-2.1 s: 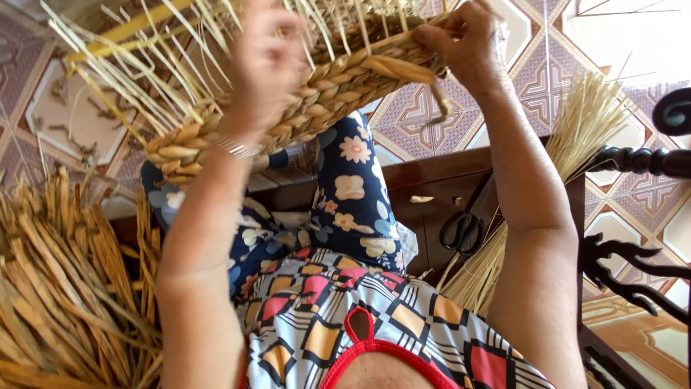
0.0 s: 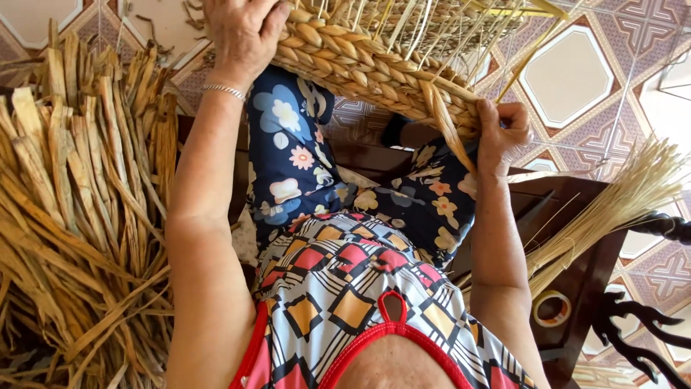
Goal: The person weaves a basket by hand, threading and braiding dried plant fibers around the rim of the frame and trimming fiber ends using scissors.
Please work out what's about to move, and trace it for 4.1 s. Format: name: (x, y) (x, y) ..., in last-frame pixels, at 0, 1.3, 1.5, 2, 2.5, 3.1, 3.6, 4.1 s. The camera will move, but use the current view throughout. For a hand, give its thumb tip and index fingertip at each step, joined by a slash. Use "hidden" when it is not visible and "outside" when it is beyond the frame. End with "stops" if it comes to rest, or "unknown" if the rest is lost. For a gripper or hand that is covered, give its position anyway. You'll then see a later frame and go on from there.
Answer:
woven basket with upright spokes: (373, 52) (362, 53) (351, 44) (362, 63) (361, 61) (359, 66) (361, 65) (359, 59)
dried fiber weaving strand: (446, 124) (458, 135) (455, 133) (452, 134) (469, 96) (480, 110) (508, 110) (494, 127)
left hand: (285, 7)/outside (449, 75)/(436, 76) (447, 71)/(452, 55) (443, 77)/(438, 84) (446, 126)/(444, 110) (464, 110)/(469, 91) (444, 103)/(434, 106) (459, 81)/(464, 57)
right hand: (485, 100)/(494, 118) (494, 107)/(501, 121) (494, 109)/(502, 118) (457, 138)/(468, 138) (515, 89)/(520, 107) (496, 114)/(496, 118) (466, 97)/(486, 106) (520, 112)/(508, 117)

